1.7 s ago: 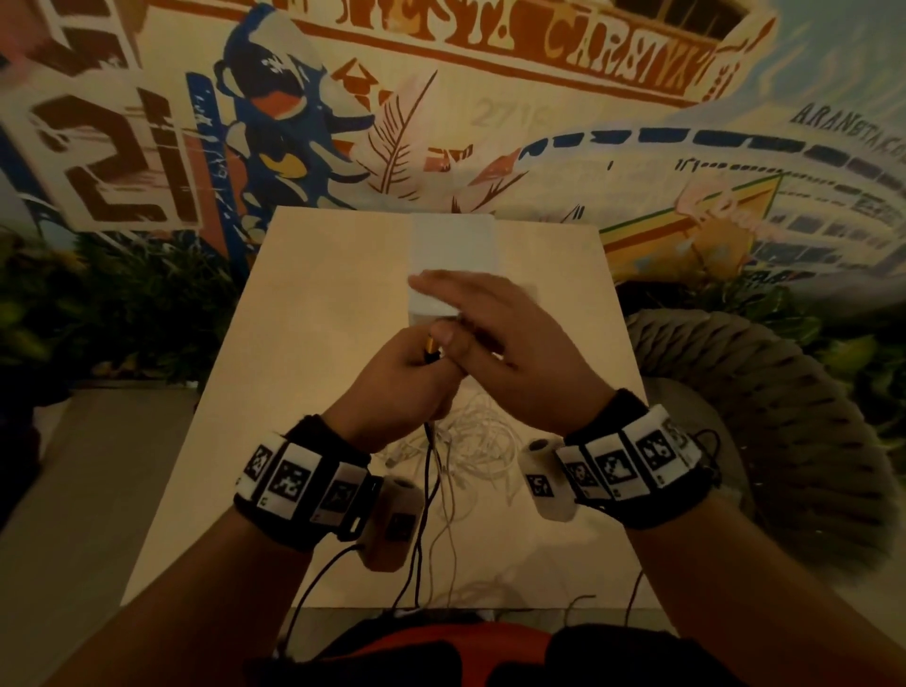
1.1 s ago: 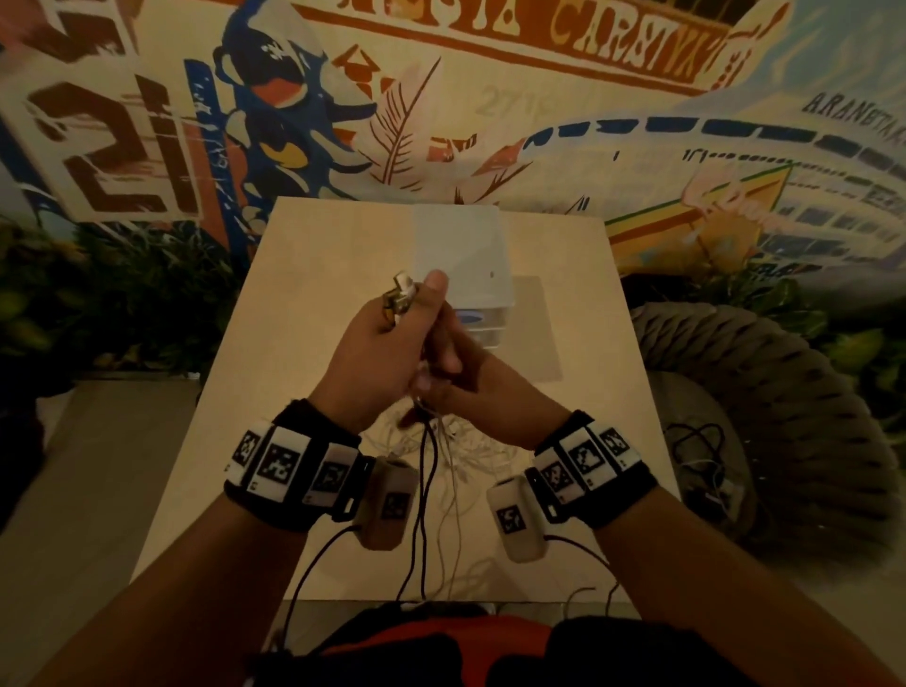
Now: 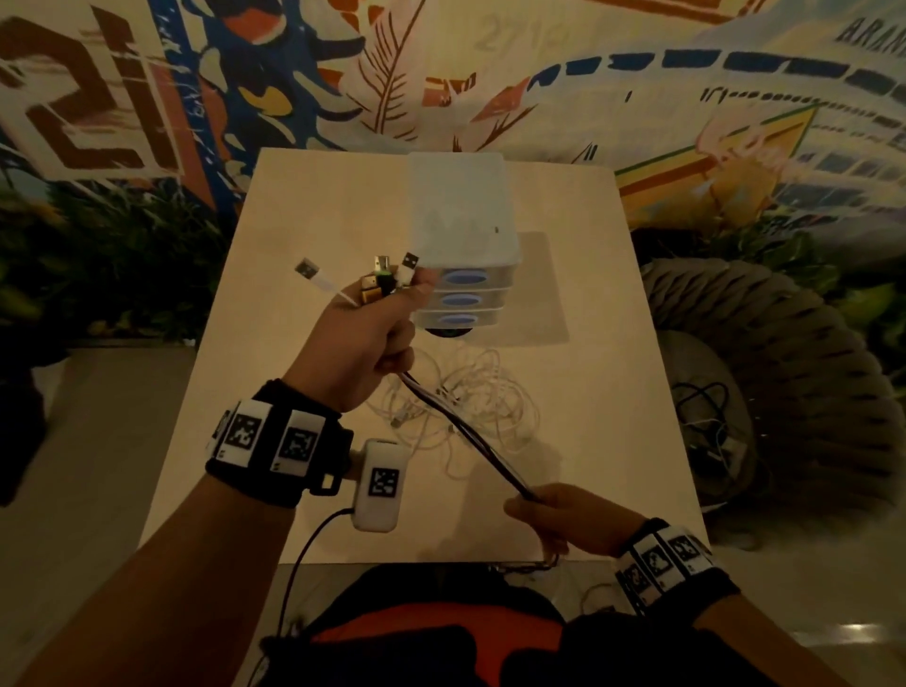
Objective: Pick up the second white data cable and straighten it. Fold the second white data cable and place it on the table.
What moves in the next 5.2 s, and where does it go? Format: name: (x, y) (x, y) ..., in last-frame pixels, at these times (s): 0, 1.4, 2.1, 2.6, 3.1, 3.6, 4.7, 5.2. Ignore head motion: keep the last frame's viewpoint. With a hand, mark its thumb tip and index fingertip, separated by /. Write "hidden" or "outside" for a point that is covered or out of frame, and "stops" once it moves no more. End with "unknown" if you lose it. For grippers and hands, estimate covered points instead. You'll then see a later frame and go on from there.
bundle of black and white cables: (425, 394) (449, 427) (469, 443) (450, 403) (445, 404) (465, 433) (443, 397) (435, 400)
left hand: (420, 290)/(436, 285) (474, 336)/(470, 362) (424, 278)/(449, 281) (423, 286)/(462, 299) (418, 272)/(460, 278) (418, 276)/(448, 276) (437, 303)/(461, 339) (458, 305)/(482, 285)
right hand: (506, 504)/(540, 533) (422, 293)/(403, 293) (414, 366)/(412, 398) (425, 330)/(397, 333) (431, 314)/(412, 345) (432, 316)/(432, 321) (444, 308)/(469, 282) (441, 280)/(465, 282)

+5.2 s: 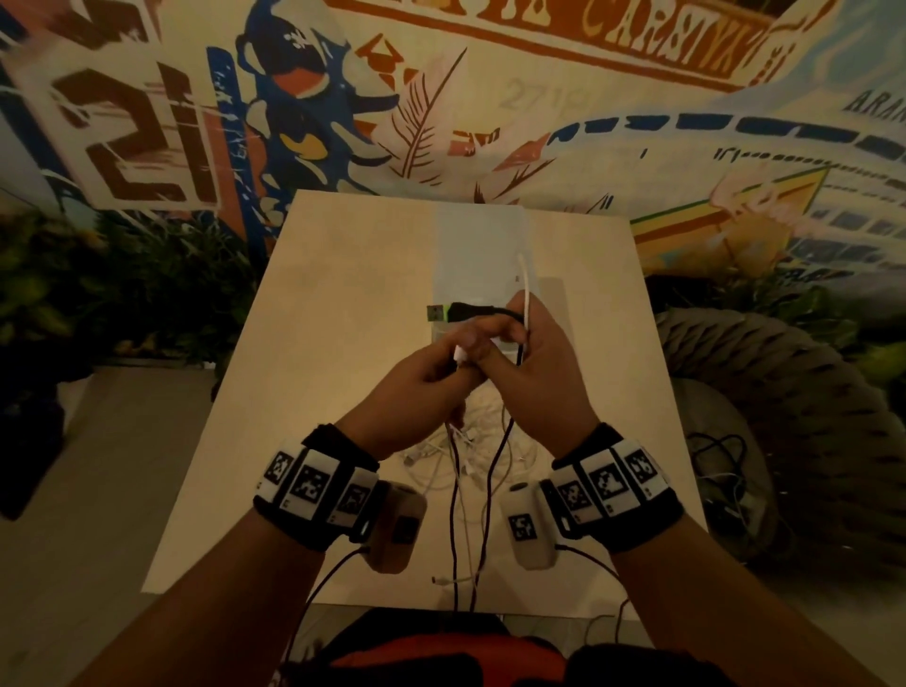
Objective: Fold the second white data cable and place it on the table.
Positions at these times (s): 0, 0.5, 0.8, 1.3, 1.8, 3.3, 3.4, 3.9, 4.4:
bundle of black and white cables: (456, 446) (452, 435) (443, 444) (452, 432) (445, 442) (411, 492) (414, 493) (406, 470) (411, 464)
left hand: (482, 355)/(507, 339) (457, 327)/(484, 324) (420, 299)/(437, 339) (450, 325)/(490, 341) (434, 302)/(440, 350) (438, 418)/(445, 421) (445, 412)/(454, 435) (447, 366)/(450, 382) (448, 365)/(433, 400)
right hand: (468, 332)/(489, 333) (516, 312)/(490, 342) (453, 381)/(440, 413) (455, 385)/(435, 396) (424, 397)/(416, 404) (417, 370)/(370, 360) (414, 362)/(368, 356) (417, 344)/(401, 323) (418, 347)/(412, 286)

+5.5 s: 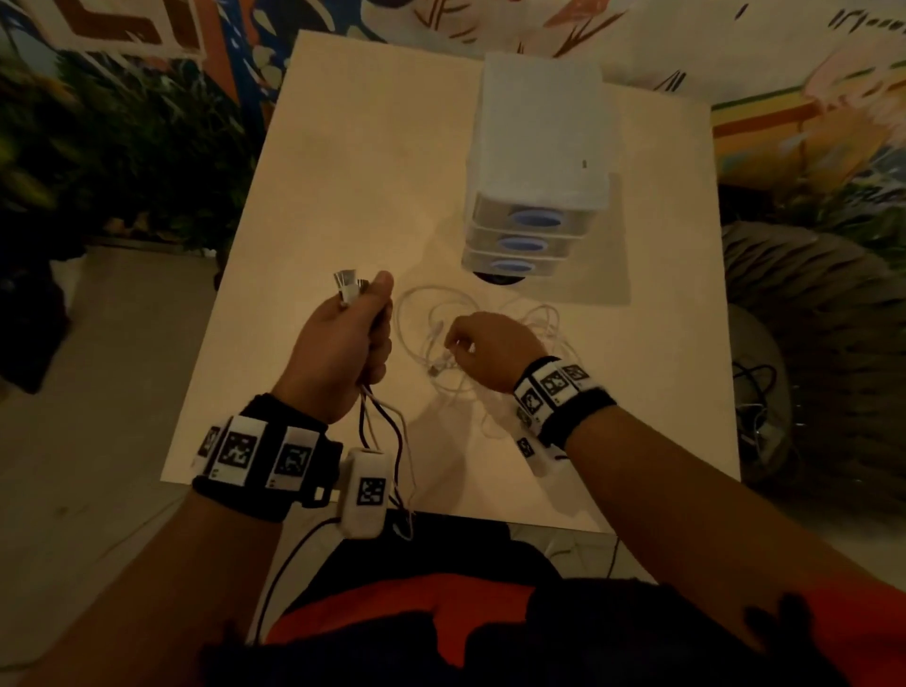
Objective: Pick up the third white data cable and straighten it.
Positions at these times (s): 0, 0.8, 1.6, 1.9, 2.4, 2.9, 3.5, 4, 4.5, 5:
bundle of black and white cables: (372, 407) (352, 420) (378, 410) (407, 384) (415, 375) (471, 412) (469, 385) (451, 382) (422, 374) (447, 397)
white data cable: hidden (466, 343) (449, 283) (457, 294) (513, 308) (616, 295) (563, 276) (546, 289) (499, 285) (557, 327)
left hand: (384, 279)/(373, 316) (385, 316)/(380, 349) (407, 293)/(434, 293) (419, 250)/(442, 270) (400, 221)/(421, 259) (559, 291)/(577, 273) (518, 231)/(539, 248) (494, 223)/(504, 237) (428, 216)/(452, 223) (514, 259)/(522, 261)
right hand: (457, 344)/(449, 342) (479, 329)/(473, 316) (471, 293)/(473, 287) (470, 330)/(469, 323) (603, 303)/(597, 299) (595, 228)/(582, 218) (530, 354)/(524, 342) (528, 330)/(524, 294) (567, 309)/(559, 319) (615, 219)/(598, 219)

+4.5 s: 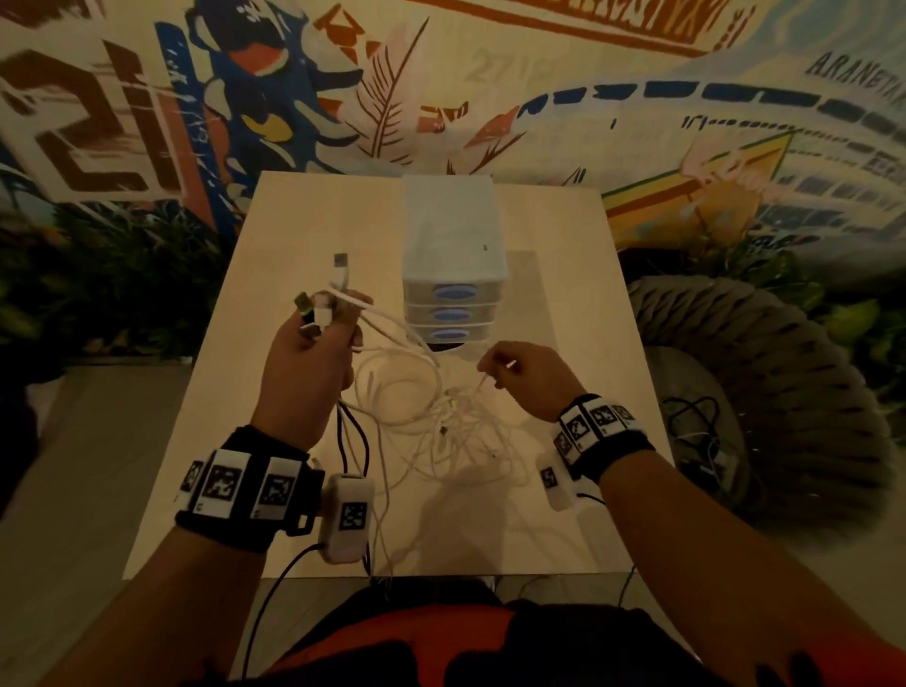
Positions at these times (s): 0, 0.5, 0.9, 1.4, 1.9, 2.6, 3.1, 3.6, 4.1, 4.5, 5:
bundle of black and white cables: (351, 425) (373, 442) (396, 437) (383, 431) (362, 429) (413, 450) (399, 458) (396, 423) (428, 451) (418, 457) (420, 462)
white data cable: (418, 347) (459, 373) (487, 348) (412, 392) (464, 366) (470, 458) (534, 383) (495, 475) (475, 535) stops
left hand: (342, 299)/(364, 302) (414, 323)/(424, 325) (442, 324)/(457, 330) (399, 310)/(410, 299) (385, 313)/(394, 301) (484, 356)/(500, 338) (481, 374)/(491, 346) (401, 295)/(437, 310) (501, 337)/(503, 369) (481, 367)/(483, 386) (490, 347)/(486, 385)
right hand: (486, 362)/(482, 371) (488, 286)/(477, 287) (454, 291)/(444, 269) (463, 339)/(461, 344) (609, 268)/(598, 263) (617, 480)/(607, 433) (542, 407)/(556, 411) (601, 603)/(609, 598) (566, 366)/(556, 309) (445, 337)/(418, 300) (455, 354)/(456, 261)

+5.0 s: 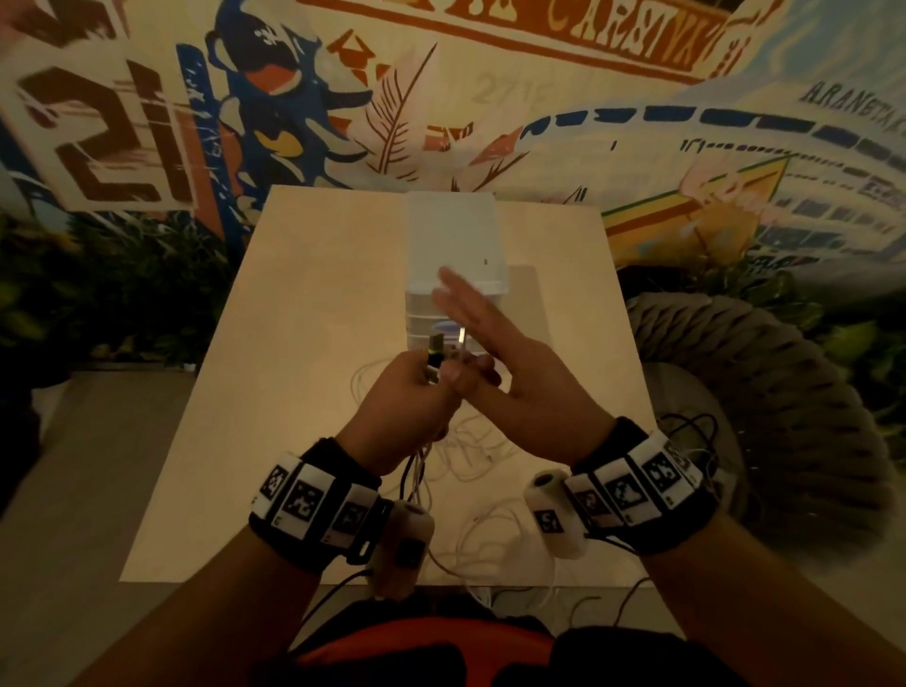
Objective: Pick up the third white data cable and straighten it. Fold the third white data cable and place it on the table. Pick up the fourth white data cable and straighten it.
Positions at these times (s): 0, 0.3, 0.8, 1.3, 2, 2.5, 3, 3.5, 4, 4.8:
bundle of black and white cables: (416, 465) (428, 421) (407, 436) (403, 471) (383, 478) (370, 460) (362, 469) (369, 476) (379, 484) (383, 452)
white data cable: (467, 538) (464, 521) (439, 457) (453, 505) (438, 505) (396, 484) (383, 495) (388, 499) hidden hidden
white data cable: hidden hidden hidden hidden hidden hidden (437, 409) (432, 401) (434, 396) (449, 361)
left hand: (486, 355)/(482, 392) (430, 294)/(440, 364) (347, 284)/(340, 338) (381, 357)/(327, 365) (346, 354)/(296, 367) (377, 367)/(331, 374) (375, 380)/(325, 389) (383, 391)/(335, 398) (400, 394)/(370, 406) (374, 333)/(376, 352)
right hand: (452, 361)/(455, 272) (416, 438)/(406, 443) (502, 540)/(539, 569) (536, 593)/(554, 620) (584, 646)/(606, 676) (497, 516)/(508, 512) (428, 416)/(444, 422) (428, 415)/(440, 419) (462, 410)/(450, 393) (525, 394)/(512, 393)

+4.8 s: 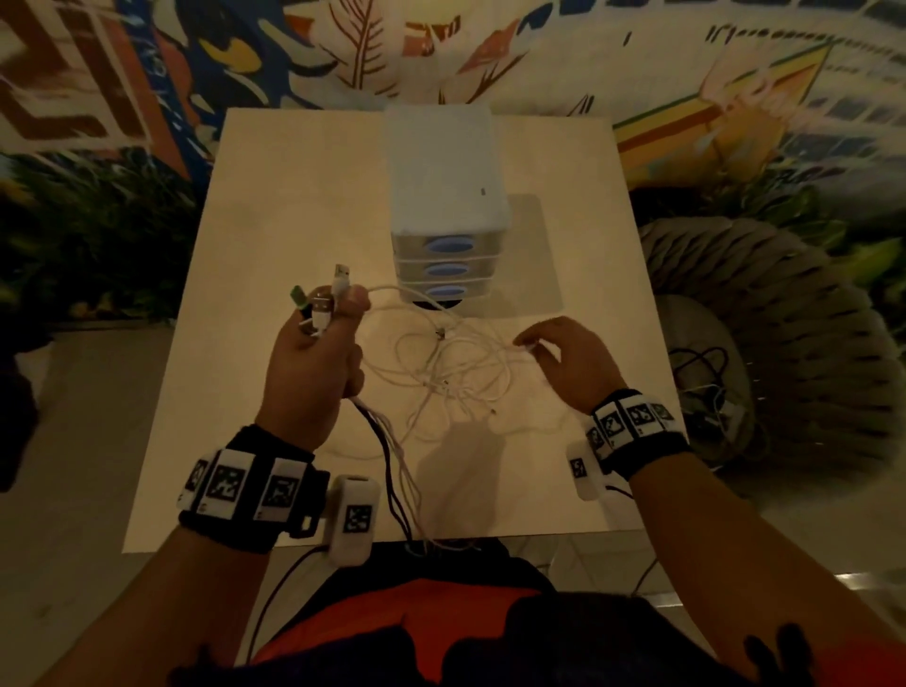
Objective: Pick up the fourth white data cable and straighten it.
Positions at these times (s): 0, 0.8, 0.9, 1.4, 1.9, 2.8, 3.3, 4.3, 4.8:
bundle of black and white cables: (377, 425) (402, 423) (397, 418) (387, 389) (346, 366) (356, 379) (358, 389) (347, 382) (346, 373)
white data cable: (446, 314) (502, 274) (505, 283) (474, 335) (414, 184) (436, 259) (431, 210) (421, 166) (431, 313)
left hand: (354, 289)/(359, 312) (464, 301)/(453, 307) (445, 294)/(440, 320) (390, 251)/(390, 300) (297, 217)/(294, 253) (316, 240)/(314, 279) (297, 251)/(297, 297) (295, 243)/(290, 290) (326, 234)/(312, 278)
right hand: (532, 344)/(517, 343) (410, 234)/(395, 231) (408, 251)/(391, 235) (426, 360)/(434, 366) (470, 240)/(455, 245) (624, 322)/(620, 325) (595, 330)/(586, 349) (603, 264)/(590, 266) (665, 470)/(648, 463)

